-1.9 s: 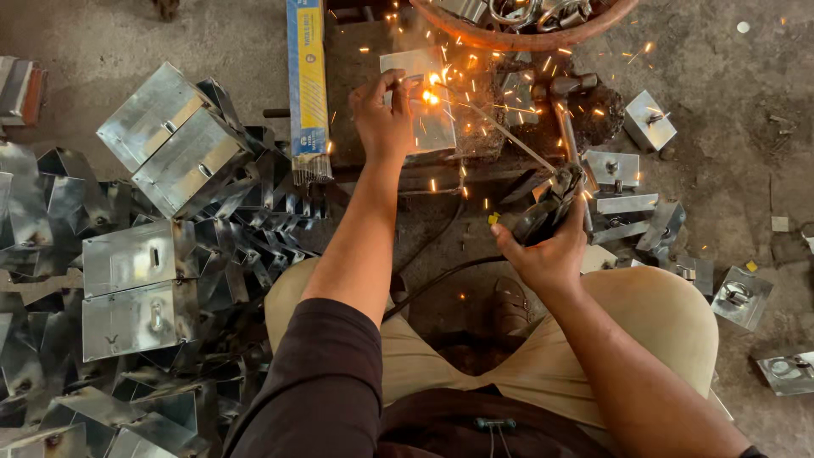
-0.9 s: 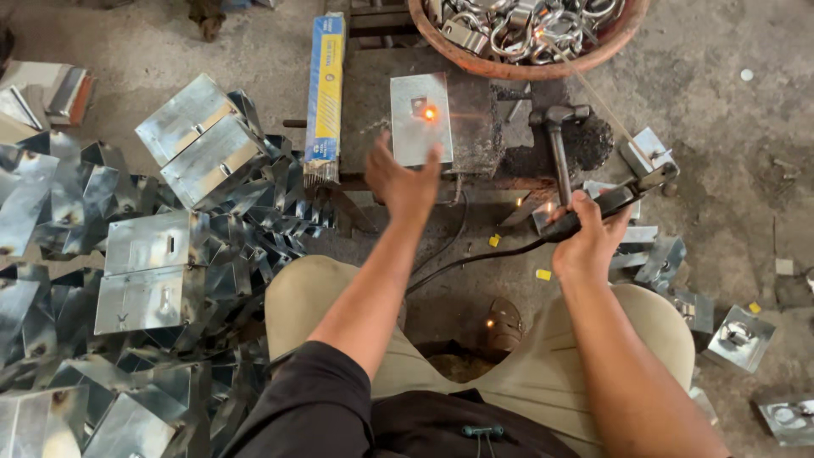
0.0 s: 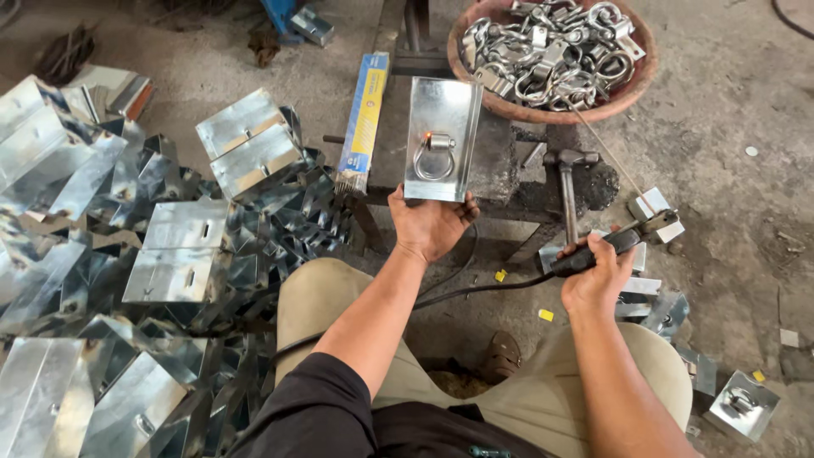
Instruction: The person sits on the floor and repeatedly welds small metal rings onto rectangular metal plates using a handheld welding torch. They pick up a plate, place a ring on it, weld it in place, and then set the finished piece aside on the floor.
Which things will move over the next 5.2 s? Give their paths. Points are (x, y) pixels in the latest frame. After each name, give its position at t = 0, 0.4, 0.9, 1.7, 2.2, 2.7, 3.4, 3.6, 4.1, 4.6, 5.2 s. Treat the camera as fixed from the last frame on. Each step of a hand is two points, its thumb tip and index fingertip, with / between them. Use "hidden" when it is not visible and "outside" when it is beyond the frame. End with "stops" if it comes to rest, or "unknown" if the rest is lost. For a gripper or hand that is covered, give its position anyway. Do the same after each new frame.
black welding electrode holder: (610, 246) (583, 250) (561, 243) (553, 254) (566, 242) (559, 241) (560, 243) (560, 241) (558, 245) (600, 227) (475, 276)
rectangular metal box plate with ring: (441, 139) (442, 162) (449, 162) stops
left hand: (402, 183)/(455, 182) (403, 190)/(402, 134) (399, 191)/(404, 136) (404, 188)/(407, 133) (405, 184)/(407, 134) (405, 188)/(406, 134) (408, 188)/(408, 135) (408, 188)/(408, 134) (409, 188)/(409, 134) (410, 194)/(412, 129) (510, 292)/(511, 275)
right hand: (596, 238)/(616, 226) (570, 237)/(600, 224) (531, 251)/(563, 225) (546, 242)/(551, 240) (527, 246)/(564, 223) (529, 249)/(555, 240) (535, 250)/(559, 227) (532, 250)/(557, 228) (533, 250)/(556, 229) (588, 232)/(605, 218) (458, 285)/(458, 250)

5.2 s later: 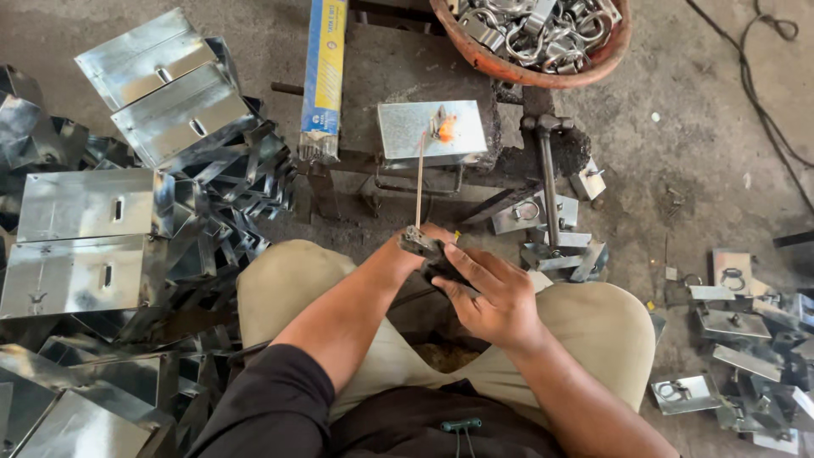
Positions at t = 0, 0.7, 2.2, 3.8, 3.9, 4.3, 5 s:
black welding electrode holder: (439, 258) (420, 232) (425, 234) (666, 370) (680, 378) (694, 364) (694, 364)
rectangular metal box plate with ring: (431, 131) (431, 131) (431, 131) hidden (485, 128) outside (745, 344)
left hand: (462, 267)/(459, 248) (472, 248)/(469, 229) (467, 257)/(466, 231) unknown
right hand: (441, 280)/(451, 245) (435, 260)/(438, 223) (441, 257)/(441, 218) (590, 366)/(584, 379) (587, 364)/(582, 377) (577, 365)/(572, 375) (553, 375)/(546, 383)

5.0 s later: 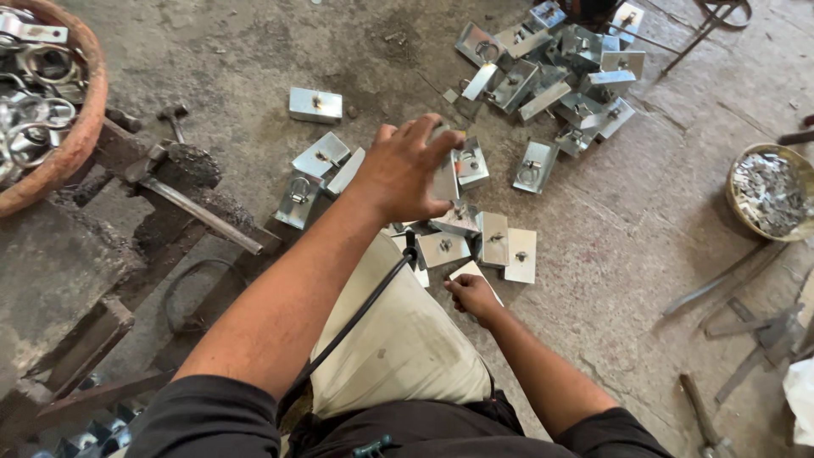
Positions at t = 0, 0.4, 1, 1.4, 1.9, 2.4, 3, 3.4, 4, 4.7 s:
rectangular metal box plate with ring: (441, 172) (384, 187) hidden hidden hidden hidden hidden hidden hidden hidden
rectangular slotted metal box plate: hidden hidden hidden outside outside outside outside outside (27, 397) (27, 397)
metal ring with tab: hidden hidden hidden hidden hidden hidden hidden hidden outside (71, 372)
left hand: (441, 209)/(454, 139) (321, 199)/(280, 121) outside outside outside outside outside (48, 349)/(42, 363) (43, 224)/(8, 222) (14, 378)/(14, 368)
right hand: (446, 284)/(450, 293) (462, 278)/(465, 286) (260, 184)/(268, 190) (122, 346)/(129, 339) (111, 355)/(115, 343) (111, 368)/(113, 355) (136, 363)/(131, 347) (137, 361)/(135, 347) (144, 351)/(143, 337) (162, 412)/(133, 398)

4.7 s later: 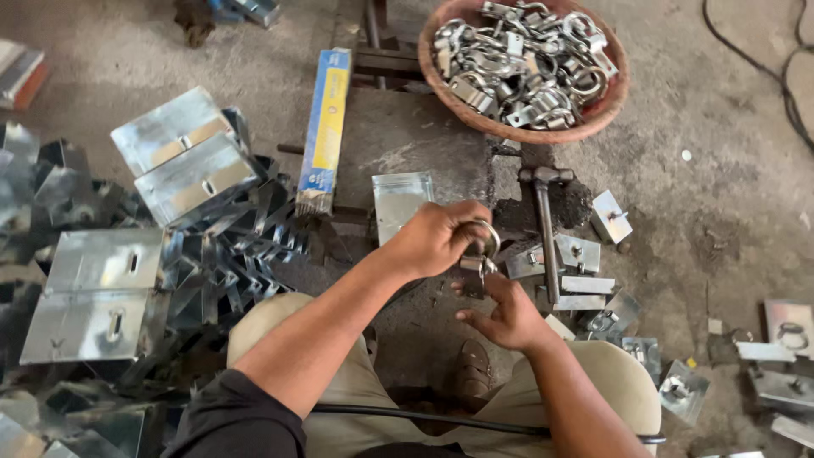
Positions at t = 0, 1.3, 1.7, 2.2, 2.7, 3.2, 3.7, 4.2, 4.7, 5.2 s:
black welding electrode holder: hidden hidden hidden hidden hidden hidden hidden hidden (739, 382) (575, 275)
rectangular slotted metal box plate: (404, 207) (421, 234) (430, 232) (439, 215) (437, 218) (406, 237) (399, 177) (410, 179) (408, 166) (405, 163)
metal ring with tab: (481, 248) (423, 198) (431, 202) (434, 188) (432, 196) (411, 215) (401, 173) (412, 172) (411, 160) (405, 156)
metal-handled hammer: (547, 229) (665, 224) (473, 256) (608, 313) (518, 243) (552, 216) (538, 214) (540, 225) stops
left hand: (487, 229)/(487, 222) (431, 174)/(428, 168) (442, 181)/(441, 178) (431, 166)/(420, 157) (427, 182)/(416, 164) (406, 192)/(411, 185) (399, 244)/(404, 219) (412, 165)/(408, 159) (407, 157)/(402, 150) (390, 151)/(395, 142)
right hand: (460, 316)/(460, 289) (639, 267)/(637, 242) (501, 308)/(506, 276) (567, 309)/(550, 310) (528, 282)/(547, 267) (565, 255)/(580, 242) (547, 244)/(562, 231) (665, 357)/(694, 354) (731, 381)/(743, 374) (579, 255)/(595, 252)

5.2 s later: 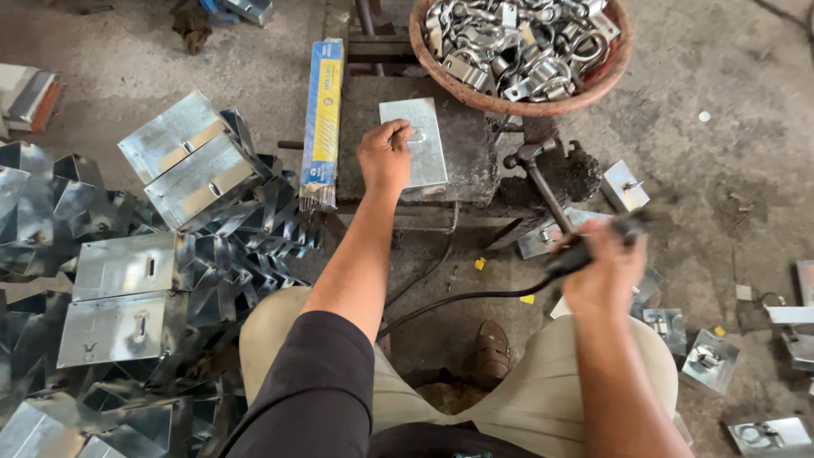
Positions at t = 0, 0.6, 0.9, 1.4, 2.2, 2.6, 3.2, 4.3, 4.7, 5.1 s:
black welding electrode holder: (591, 248) (520, 236) (512, 234) (510, 235) (512, 235) (513, 233) (520, 229) (514, 227) (523, 225) (565, 237)
left hand: (399, 131)/(404, 122) (401, 130)/(398, 123) (401, 128)/(399, 125) (404, 128)/(401, 124) (402, 129)/(400, 124) (401, 128)/(400, 123) (401, 128)/(395, 125) (402, 128)/(398, 126) (400, 119)/(394, 117) (388, 129)/(374, 119)
right hand: (595, 227)/(613, 223) (485, 244)/(530, 215) (479, 248)/(528, 216) (479, 251)/(522, 218) (481, 251)/(516, 222) (483, 249)/(515, 221) (489, 240)/(522, 212) (483, 241)/(512, 219) (494, 235)/(527, 207) (594, 225)/(575, 212)

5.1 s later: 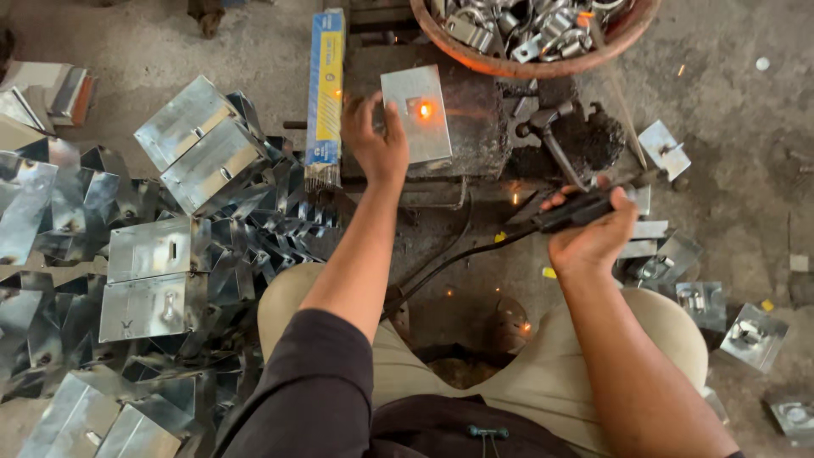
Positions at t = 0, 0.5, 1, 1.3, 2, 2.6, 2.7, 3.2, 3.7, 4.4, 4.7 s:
black welding electrode holder: (588, 206) (609, 212) (611, 212) (623, 215) (568, 208) (566, 211) (568, 211) (570, 211) (569, 209) (544, 256) (464, 260)
rectangular slotted metal box plate: (416, 116) (396, 125) (413, 140) (449, 121) (451, 143) (456, 142) (456, 140) (458, 140) (456, 138) (441, 161) (441, 161)
metal ring with tab: (417, 109) (392, 122) (405, 175) (427, 106) (456, 140) hidden hidden hidden hidden (444, 155) (444, 155)
left hand: (394, 105)/(379, 96) (442, 161)/(379, 135) (379, 181)/(445, 176) (413, 156)/(410, 125) (394, 186)/(391, 113) (400, 184)/(394, 112) (401, 183)/(395, 111) (404, 184)/(397, 111) (403, 182)/(394, 109) (471, 250)/(462, 216) (496, 293)/(501, 275)
right hand: (620, 192)/(599, 179) (653, 200)/(610, 192) (634, 198)/(609, 197) (622, 204)/(620, 200) (536, 227)/(563, 208) (542, 224)/(560, 212) (546, 225)/(561, 212) (548, 225)/(564, 209) (547, 225)/(564, 209) (533, 270)/(549, 243) (471, 291)/(463, 266)

